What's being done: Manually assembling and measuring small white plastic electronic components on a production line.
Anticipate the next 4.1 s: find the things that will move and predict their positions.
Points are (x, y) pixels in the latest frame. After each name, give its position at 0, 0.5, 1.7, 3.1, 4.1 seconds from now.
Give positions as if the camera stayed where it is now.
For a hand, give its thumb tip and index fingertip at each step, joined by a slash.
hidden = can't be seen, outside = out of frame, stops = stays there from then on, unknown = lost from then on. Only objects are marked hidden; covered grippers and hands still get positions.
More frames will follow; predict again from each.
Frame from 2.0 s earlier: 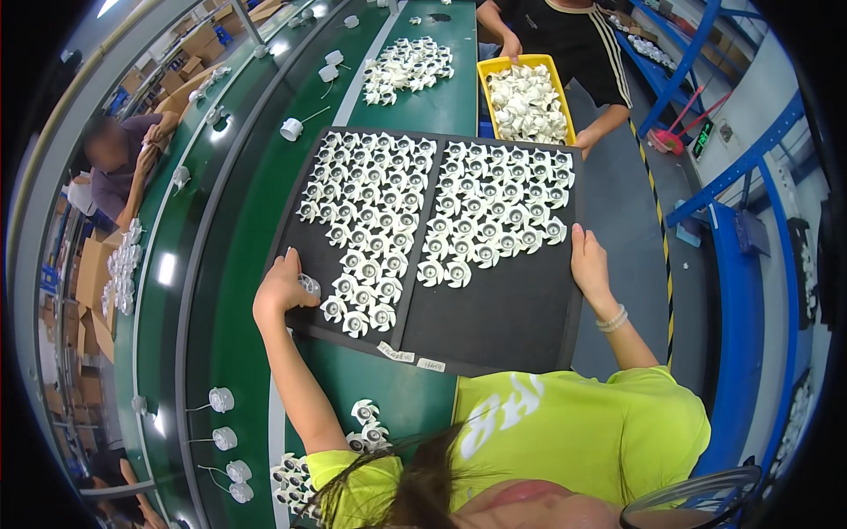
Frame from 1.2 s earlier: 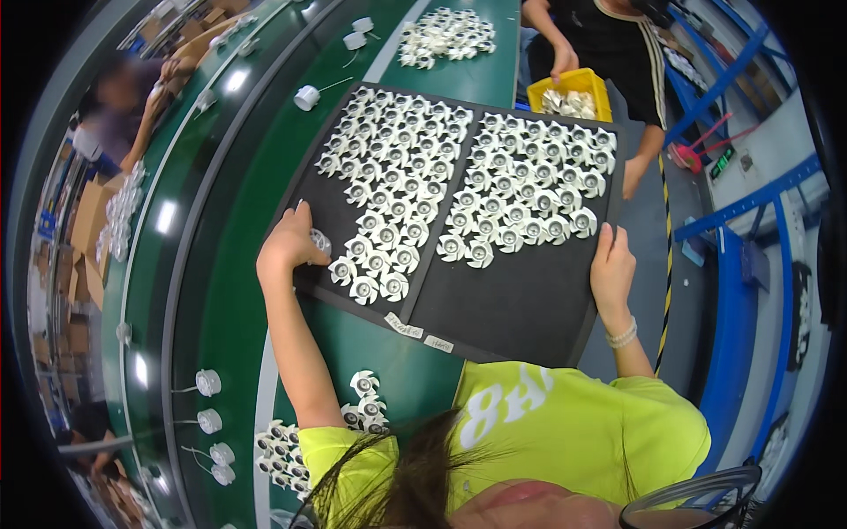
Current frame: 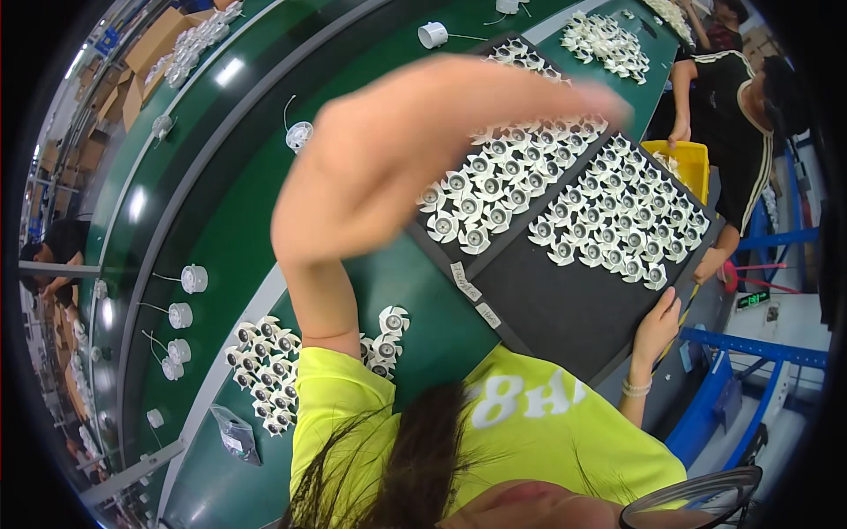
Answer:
left hand: (472, 127)/(531, 88) (221, 445)/outside (380, 96)/(377, 68) (459, 134)/(447, 113) (373, 171)/(371, 142)
right hand: (668, 289)/(662, 298) (669, 291)/(661, 300) (626, 170)/(634, 146) (487, 31)/(472, 33) (432, 126)/(436, 116)

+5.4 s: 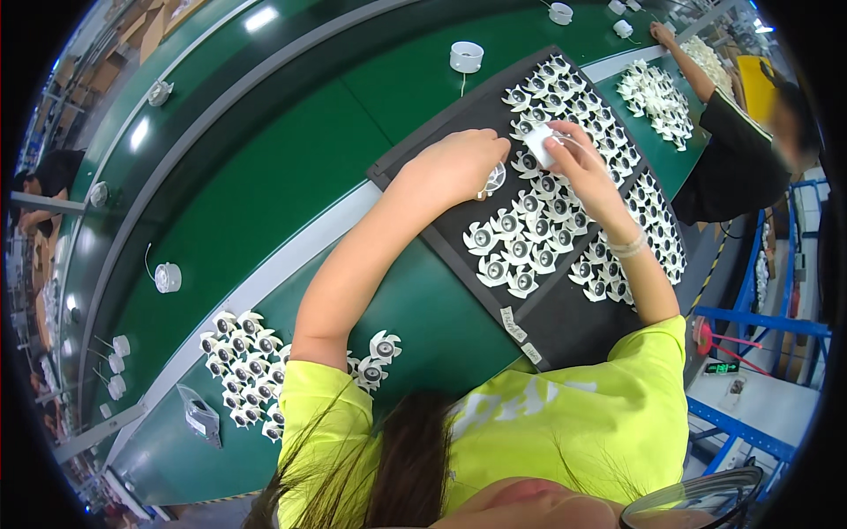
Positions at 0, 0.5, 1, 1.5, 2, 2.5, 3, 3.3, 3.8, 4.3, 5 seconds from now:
left hand: (467, 194)/(490, 162) (444, 195)/(468, 164) (366, 107)/(373, 72) (405, 118)/(414, 102) (401, 95)/(409, 73) (373, 110)/(375, 97) (373, 103)/(361, 77) (379, 106)/(365, 78) (383, 103)/(367, 78) (413, 96)/(411, 54) (389, 110)/(404, 62)
right hand: (547, 145)/(543, 127) (521, 160)/(521, 118) (502, 186)/(494, 143) (489, 140)/(481, 94) (506, 47)/(487, 25) (518, 47)/(516, 29) (553, 79)/(538, 73) (540, 95)/(526, 87) (503, 104)/(480, 101) (501, 90)/(483, 86) (528, 100)/(505, 106)

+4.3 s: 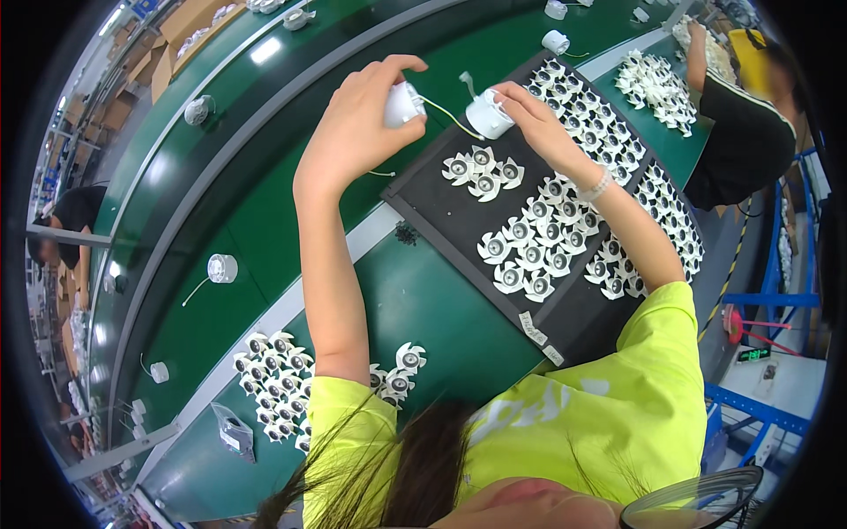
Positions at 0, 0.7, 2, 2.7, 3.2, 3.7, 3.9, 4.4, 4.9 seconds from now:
left hand: (414, 118)/(407, 78) (389, 136)/(398, 89) (418, 211)/(425, 185) (400, 202)/(403, 163) (398, 203)/(400, 164) (431, 190)/(438, 152) (447, 172)/(456, 148) (448, 186)/(457, 155) (458, 190)/(464, 156)
right hand: (500, 100)/(483, 98) (528, 107)/(507, 114) (512, 117)/(479, 129) (513, 119)/(482, 133) (526, 102)/(501, 102) (499, 142)/(482, 121) (500, 156)/(478, 128) (462, 105)/(447, 86) (464, 96)/(454, 88)

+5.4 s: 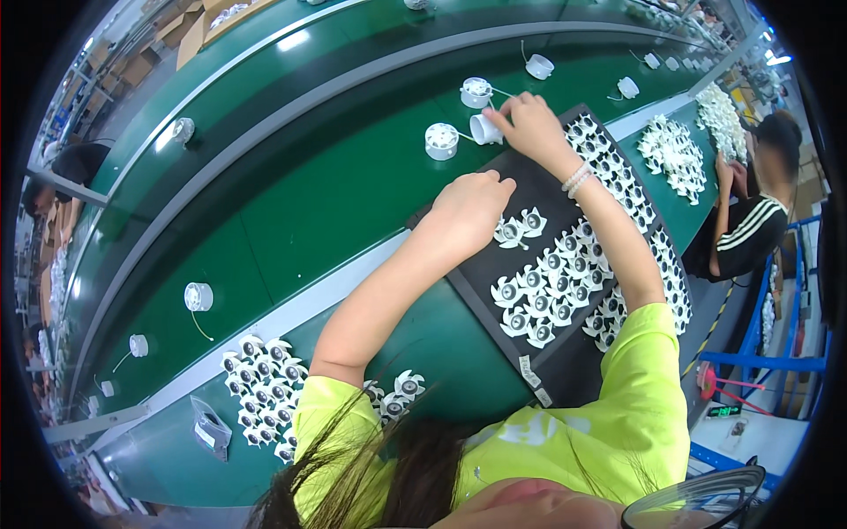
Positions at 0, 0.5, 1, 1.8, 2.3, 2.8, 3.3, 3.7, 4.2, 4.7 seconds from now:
left hand: (481, 216)/(492, 205) (469, 231)/(488, 204) (470, 240)/(494, 216) (494, 227)/(509, 221) (469, 217)/(487, 197) (363, 151)/(365, 128) (418, 159)/(420, 141) (497, 248)/(493, 219) (475, 256)/(482, 226) (480, 241)/(497, 192)
right hand: (493, 122)/(497, 109) (537, 170)/(537, 138) (545, 229)/(535, 192) (424, 130)/(399, 101) (540, 204)/(528, 163) (520, 247)/(504, 211) (474, 108)/(444, 89) (466, 100)/(453, 79) (544, 222)/(551, 201) (526, 155)/(524, 143)

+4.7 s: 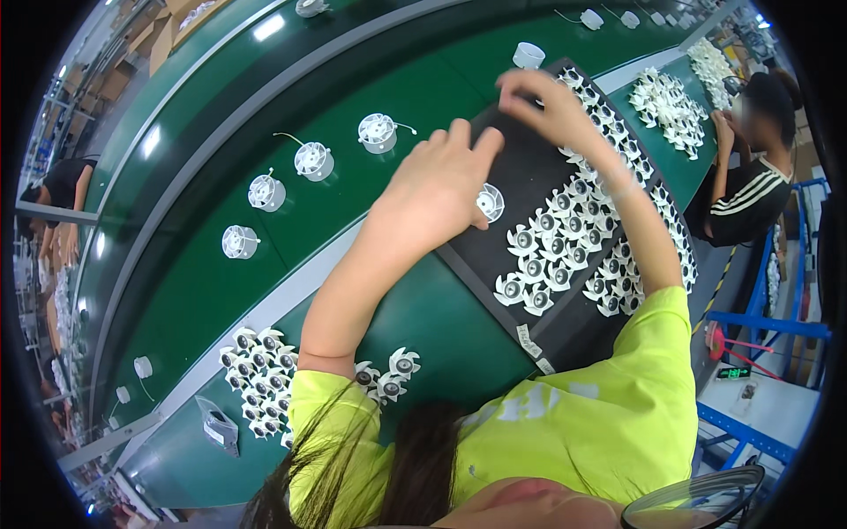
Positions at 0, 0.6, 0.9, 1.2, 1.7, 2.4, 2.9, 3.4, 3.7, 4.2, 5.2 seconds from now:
left hand: (469, 205)/(483, 152) (472, 198)/(482, 185) (402, 155)/(413, 122) (344, 134)/(344, 103) (449, 181)/(468, 137) (468, 237)/(492, 213) (469, 240)/(493, 215) (467, 241)/(493, 216) (461, 230)/(493, 203) (333, 135)/(346, 103) (519, 198)/(535, 175)
right hand: (513, 112)/(511, 100) (546, 106)/(521, 99) (530, 223)/(515, 208) (502, 199)/(495, 180) (504, 239)/(503, 214) (591, 272)/(591, 263) (497, 357)/(489, 336) (498, 357)/(496, 339) (498, 351)/(494, 337) (494, 346)/(494, 331) (615, 293)/(623, 273)

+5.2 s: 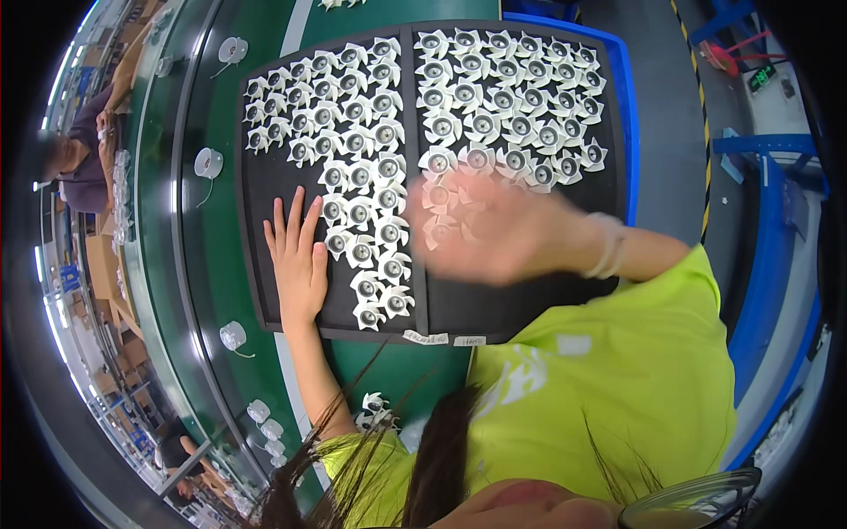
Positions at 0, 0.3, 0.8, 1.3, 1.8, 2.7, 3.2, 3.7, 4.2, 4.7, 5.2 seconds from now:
right hand: (476, 226)/(454, 211) (609, 102)/(609, 99) (612, 124)/(616, 110) (620, 130)/(637, 110) (632, 136)/(635, 119) (628, 133)/(632, 119) (630, 140)/(630, 126) (631, 143)/(627, 127) (631, 141)/(626, 126) (627, 119)/(630, 112) (308, 162)/(252, 152)

